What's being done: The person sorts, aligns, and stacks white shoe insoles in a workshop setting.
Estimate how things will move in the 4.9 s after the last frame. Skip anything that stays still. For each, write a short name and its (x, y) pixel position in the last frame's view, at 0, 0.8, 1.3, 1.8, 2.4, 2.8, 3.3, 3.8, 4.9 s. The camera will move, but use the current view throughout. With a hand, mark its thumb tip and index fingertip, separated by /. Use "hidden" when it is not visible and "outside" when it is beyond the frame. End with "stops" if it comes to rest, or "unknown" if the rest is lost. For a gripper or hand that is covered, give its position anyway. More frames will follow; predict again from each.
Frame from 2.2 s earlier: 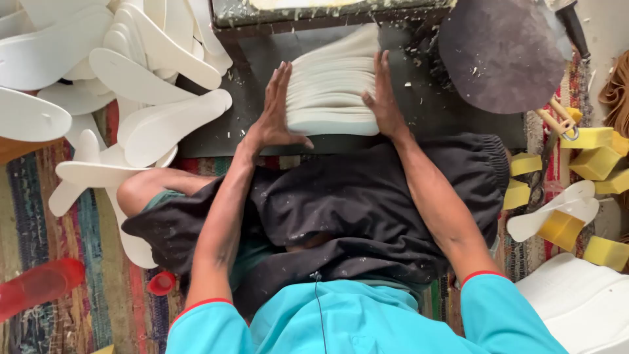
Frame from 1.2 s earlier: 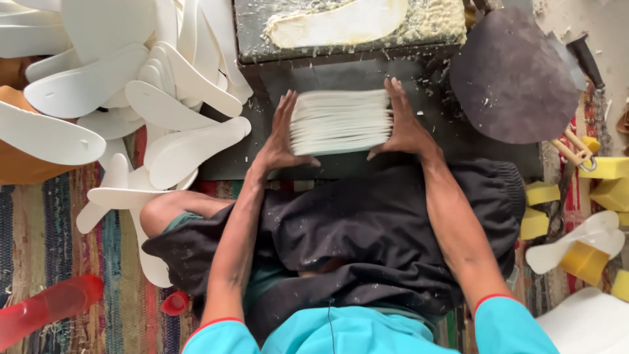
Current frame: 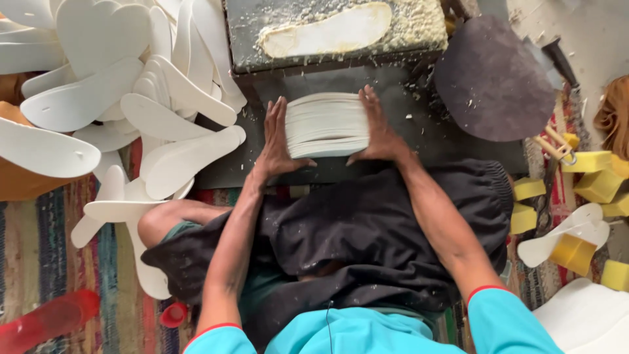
thick stack of white insoles: (326, 125) (330, 133) (333, 137) (431, 215) outside outside outside hidden hidden
left hand: (316, 166)/(284, 101) (312, 169)/(293, 105) (310, 166)/(299, 108) (387, 242)/(427, 147) (397, 220)/(427, 170) (397, 223)/(426, 173) (389, 207)/(412, 159) (268, 171)/(261, 160) (203, 80)/(123, 74)
right hand: (347, 164)/(361, 93) (349, 165)/(363, 96) (359, 162)/(366, 106) (448, 272)/(486, 195) outside outside outside (468, 221)/(465, 233) (299, 231)/(298, 206)

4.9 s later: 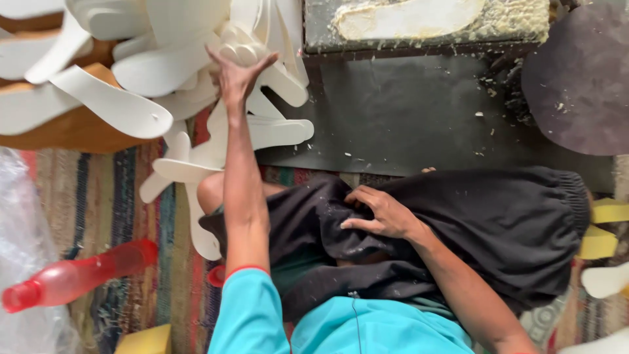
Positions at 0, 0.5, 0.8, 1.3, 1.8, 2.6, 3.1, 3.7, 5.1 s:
bundle of white insoles: (241, 49) (275, 77) (281, 79) (227, 50) (366, 108) (367, 114) (411, 96) (434, 101) (457, 92)
left hand: (274, 59)/(203, 44) (273, 106)/(264, 55) (294, 110)/(275, 56) (255, 70)/(212, 46) (354, 112)/(344, 109) (321, 124)/(344, 124) (340, 118)/(341, 118) (353, 117)/(349, 99) (273, 107)/(257, 86)
right hand: (346, 226)/(349, 200) (344, 223)/(347, 198) (343, 221)/(346, 197) (344, 219)/(348, 197) (376, 225)/(374, 210) (388, 119)/(401, 89) (421, 118)/(425, 93) (419, 140)/(423, 109) (459, 107)/(457, 84)

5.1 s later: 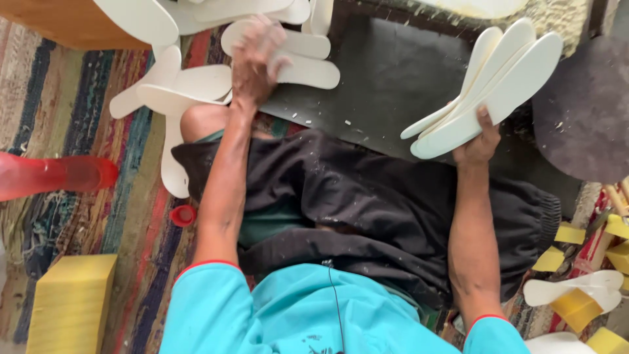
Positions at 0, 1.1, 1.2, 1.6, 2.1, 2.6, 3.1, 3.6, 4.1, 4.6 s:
bundle of white insoles: (486, 90) (414, 125) (399, 149) (434, 102) (414, 112) (416, 110) (503, 107) (532, 122) (507, 110) (508, 117)
small bunch of white insoles: (283, 57) (309, 61) (348, 83) hidden hidden hidden hidden hidden hidden hidden
fanned bunch of white insoles: hidden hidden hidden hidden outside outside (300, 34) (361, 100) stops
left hand: (289, 62)/(278, 33) (288, 73)/(274, 42) (335, 97)/(329, 67) outside outside outside (288, 33)/(249, 24) (345, 107)/(333, 106) (360, 113)/(325, 95) (336, 232)/(358, 220)
right hand: (485, 105)/(487, 83) (408, 151)/(419, 113) (389, 158)/(396, 125) (431, 123)/(427, 99) (414, 129)/(416, 107) (413, 128)/(413, 105) (496, 139)/(485, 102) (541, 143)/(534, 96) (508, 132)/(490, 104) (514, 132)/(498, 104)

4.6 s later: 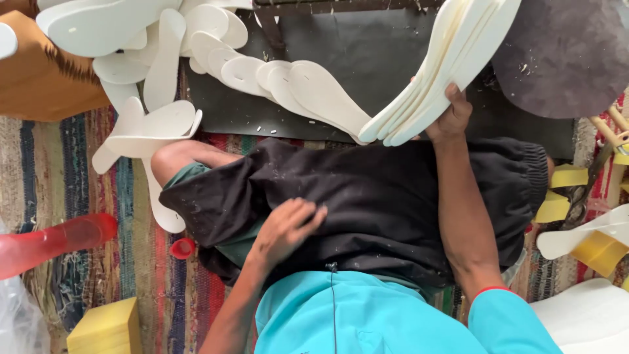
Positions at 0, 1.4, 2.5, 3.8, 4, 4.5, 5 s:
bundle of white insoles: (447, 71) (490, 79) (479, 80) (446, 89) (460, 100) (416, 111) (427, 83)
fanned bunch of white insoles: (300, 93) (300, 93) (300, 93) (311, 93) (316, 95) (282, 90) (296, 92)
left hand: (307, 225)/(323, 209) (400, 160)/(399, 153) (389, 154)/(387, 139) (316, 85)/(277, 65) (289, 78)/(286, 62) (387, 93)/(364, 63) (301, 89)/(272, 98)
right hand: (454, 85)/(436, 61) (527, 92)/(488, 64) (516, 98)/(474, 68) (480, 102)/(438, 83) (490, 115)/(440, 99) (438, 117)/(396, 93) (449, 97)/(410, 80)

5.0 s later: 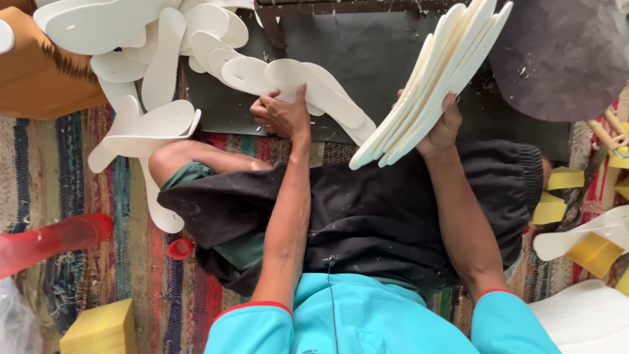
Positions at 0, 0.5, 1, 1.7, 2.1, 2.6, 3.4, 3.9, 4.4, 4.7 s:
bundle of white insoles: (432, 84) (432, 88) (382, 101) (401, 85) (402, 86) (405, 87) (405, 101) (418, 94) stops
fanned bunch of white insoles: (300, 90) (311, 93) (266, 80) (261, 79) (248, 92) (252, 73) hidden hidden hidden hidden
few broad white insoles: (103, 22) (103, 22) (103, 22) (103, 22) (103, 22) (103, 22) (103, 22) (103, 22) outside outside
left hand: (304, 88)/(274, 96) (327, 90)/(292, 87) (351, 86)/(346, 82) (283, 68)/(236, 78) (226, 113)/(220, 111) (263, 50)/(199, 76) (370, 102)/(369, 76) (144, 41)/(152, 51) (104, 10)/(99, 20) outside
right hand: (455, 97)/(415, 80) (458, 92)/(424, 65) (396, 122)/(393, 89) (408, 105)/(403, 75) (411, 102)/(405, 75) (413, 104)/(409, 74) (424, 123)/(396, 98) (439, 105)/(412, 81) stops

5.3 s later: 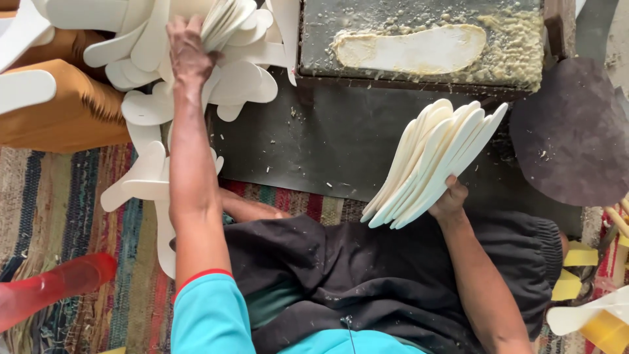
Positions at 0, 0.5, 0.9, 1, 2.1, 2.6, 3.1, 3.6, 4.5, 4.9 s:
bundle of white insoles: (432, 162) (436, 169) (432, 162) (434, 161) (407, 167) (416, 172) (406, 168) (402, 173) (399, 167) (401, 167)
short stack of white insoles: (224, 22) (209, 6) (206, 7) (212, 6) (259, 149) (252, 127) (260, 140) stops
left hand: (221, 51)/(203, 24) (222, 52)/outside (227, 54)/outside (226, 59)/outside (267, 157)/(250, 148) (262, 136)/(222, 133) (368, 195)/(375, 136) (372, 209)/(376, 149) (376, 188)/(368, 132) (377, 202)/(369, 135)
right hand: (451, 177)/(427, 155) (453, 181)/(432, 157) (454, 174)/(429, 154) (455, 175)/(429, 152) (390, 192)/(404, 139) (397, 199)/(411, 146) (423, 206)/(451, 138) (422, 205)/(437, 143) (410, 196)/(434, 142) (411, 207)/(441, 138)

